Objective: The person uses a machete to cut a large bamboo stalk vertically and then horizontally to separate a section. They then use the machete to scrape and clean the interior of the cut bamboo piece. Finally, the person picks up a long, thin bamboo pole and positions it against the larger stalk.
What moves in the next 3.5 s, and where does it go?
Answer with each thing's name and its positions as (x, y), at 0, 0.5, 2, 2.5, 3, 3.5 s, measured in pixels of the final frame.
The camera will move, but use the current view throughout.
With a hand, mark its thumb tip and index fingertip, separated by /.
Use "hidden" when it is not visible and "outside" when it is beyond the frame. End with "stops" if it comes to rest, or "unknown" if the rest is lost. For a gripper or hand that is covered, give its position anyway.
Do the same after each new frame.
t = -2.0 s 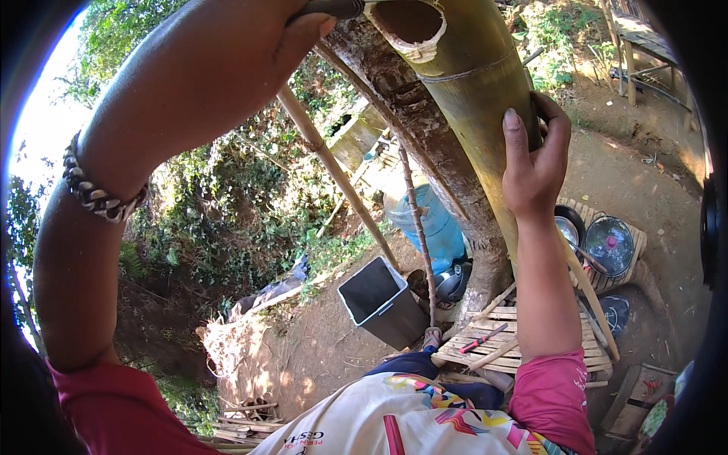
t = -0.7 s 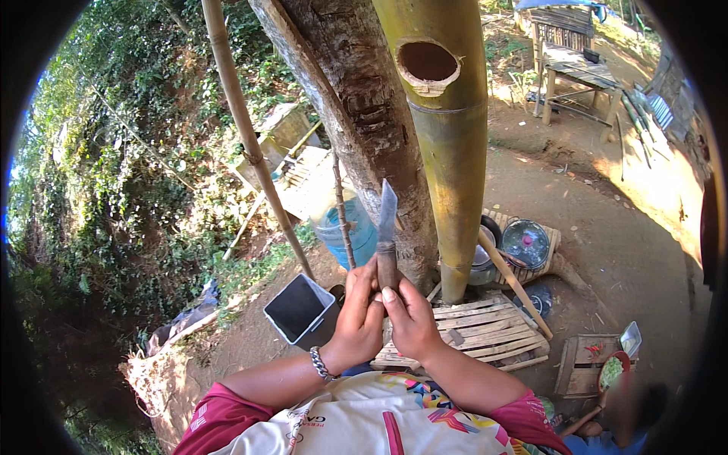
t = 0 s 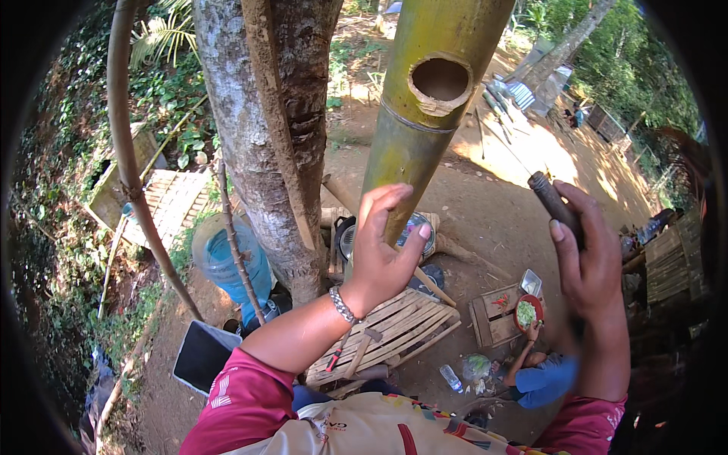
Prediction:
knife with dark wooden handle: (539, 182) (522, 60) (461, 66) (488, 62) (498, 72) (536, 171)
left hand: (424, 228)/(406, 187) (448, 155)/(381, 84) (444, 157)/(404, 100) stops
right hand: (558, 227)/(559, 189) (588, 97)/(531, 50) (503, 84)/(491, 60) (524, 89)/(518, 62) (516, 86)/(490, 55) (548, 209)/(549, 178)

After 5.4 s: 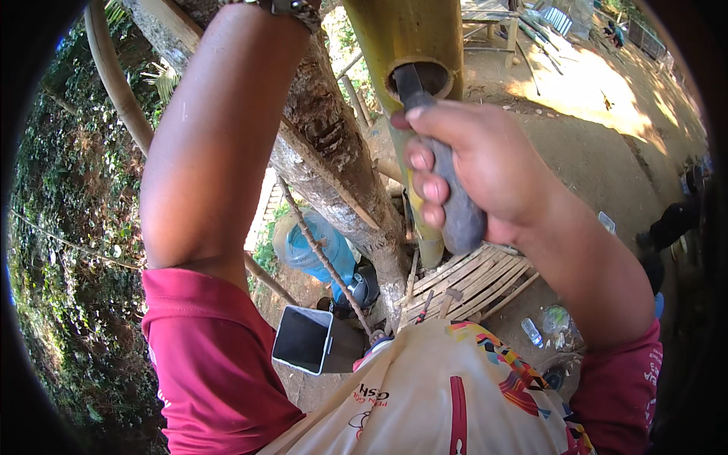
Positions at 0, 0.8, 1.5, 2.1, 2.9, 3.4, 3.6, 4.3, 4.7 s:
knife with dark wooden handle: (421, 108) (405, 103) (401, 112) (409, 93) (406, 116) (408, 98) (429, 110) (404, 151) (407, 130)
right hand: (418, 121)/(402, 135) (392, 131)/(400, 148) (384, 137)/(391, 163) (398, 129)/(410, 143) (394, 150)/(401, 161) (395, 125)/(407, 152) (418, 132)/(428, 160) (412, 137)/(387, 164) (405, 123)/(388, 145)

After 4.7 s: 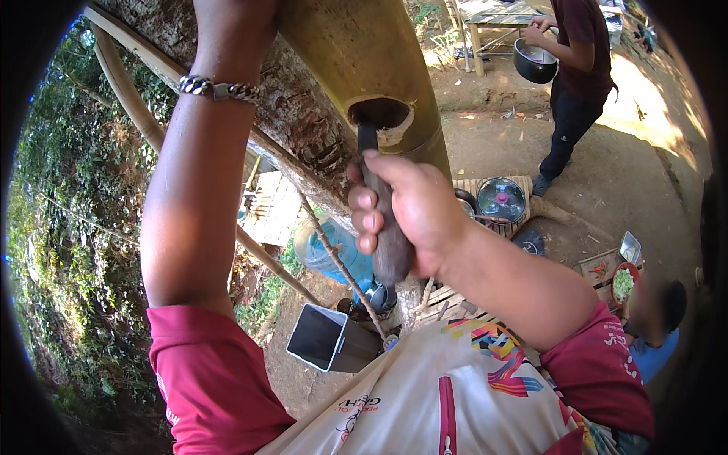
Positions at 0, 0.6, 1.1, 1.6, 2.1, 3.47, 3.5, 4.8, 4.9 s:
knife with dark wooden handle: (371, 163) (363, 163) (355, 179) (371, 176) (407, 161) (351, 145) (351, 141) (421, 184) (407, 177)
right hand: (369, 156)/(354, 176) (361, 151)/(344, 169) (366, 162)/(342, 178) (386, 182)/(353, 183) (417, 210)/(416, 155) (349, 197)/(372, 157) (352, 197)/(375, 155) (427, 223)/(422, 182) (412, 203)/(401, 187)

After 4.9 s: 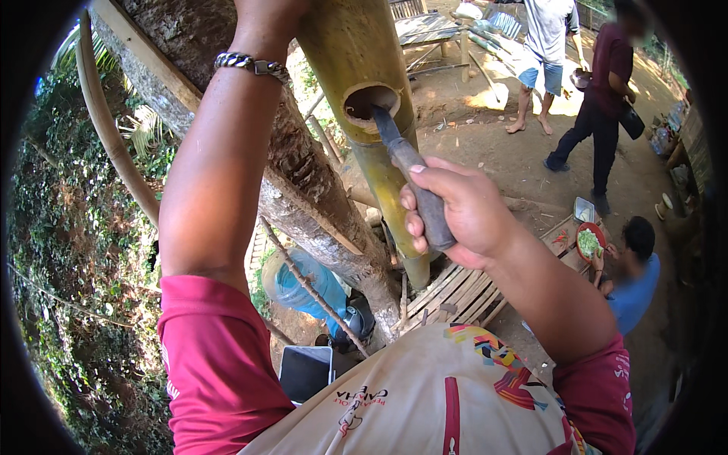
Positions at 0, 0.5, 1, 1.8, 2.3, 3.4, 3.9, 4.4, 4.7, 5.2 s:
knife with dark wooden handle: (402, 151) (358, 130) (361, 144) (475, 258) (463, 295) (473, 314) (462, 312) (452, 303) stops
left hand: outside outside outside (318, 67)/(276, 33) (368, 105)/(334, 81) unknown
right hand: (414, 169)/(393, 165) (353, 145)/(341, 154) (382, 150)/(350, 157) (471, 279)/(464, 271) (456, 314)/(456, 303) (481, 322)/(480, 322) (468, 318)/(469, 313) (466, 327)/(471, 315) (490, 360)/(497, 352) (470, 357)/(468, 347)

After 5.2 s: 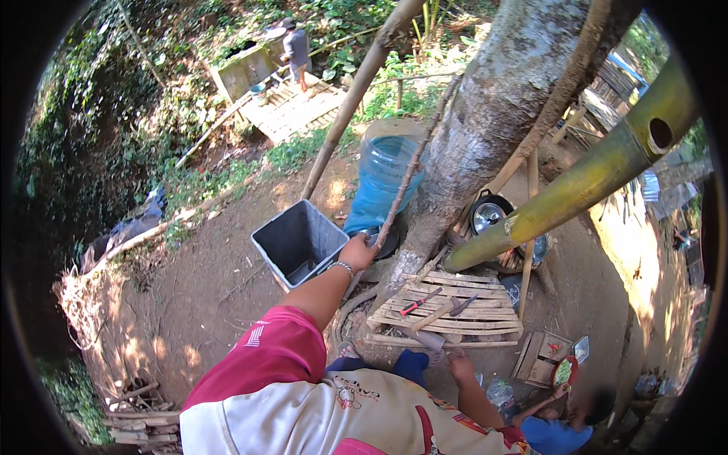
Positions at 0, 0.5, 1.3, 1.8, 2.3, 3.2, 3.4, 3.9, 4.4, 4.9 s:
left hand: (379, 250)/(369, 245) (293, 412)/(284, 401) outside outside unknown
right hand: (446, 360)/(451, 351) (459, 348)/(455, 344) (391, 362)/(393, 352) (388, 425)/(389, 410) (349, 445)/(355, 429) outside/(325, 437) outside/(307, 445) outside outside outside

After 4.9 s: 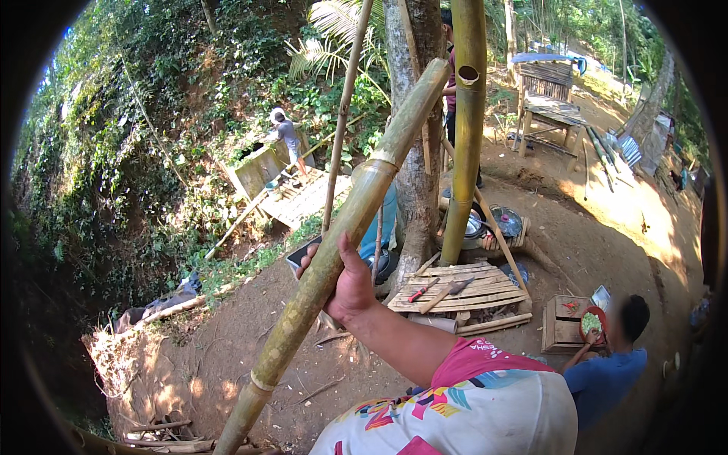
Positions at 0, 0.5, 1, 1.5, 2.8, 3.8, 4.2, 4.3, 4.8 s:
long thin green bamboo pole: (262, 384) (300, 306) (326, 265) (323, 253) (324, 216) (159, 304) (132, 334) (132, 327) (104, 385)
left hand: outside/(266, 448) (227, 418)/(228, 401) (233, 396)/(238, 377) (209, 409)/(212, 379) (168, 416)/(150, 411) (182, 276)/(177, 247) (178, 272)/(180, 238) (186, 266)/(185, 232) (198, 266)/(198, 232)
right hand: (349, 235)/(322, 240) (399, 167)/(369, 177) (421, 142)/(391, 151) (428, 132)/(399, 137) (424, 105)/(411, 107) (427, 82)/(415, 84) (349, 143)/(354, 95) (299, 181)/(294, 123) (141, 364)/(101, 355)

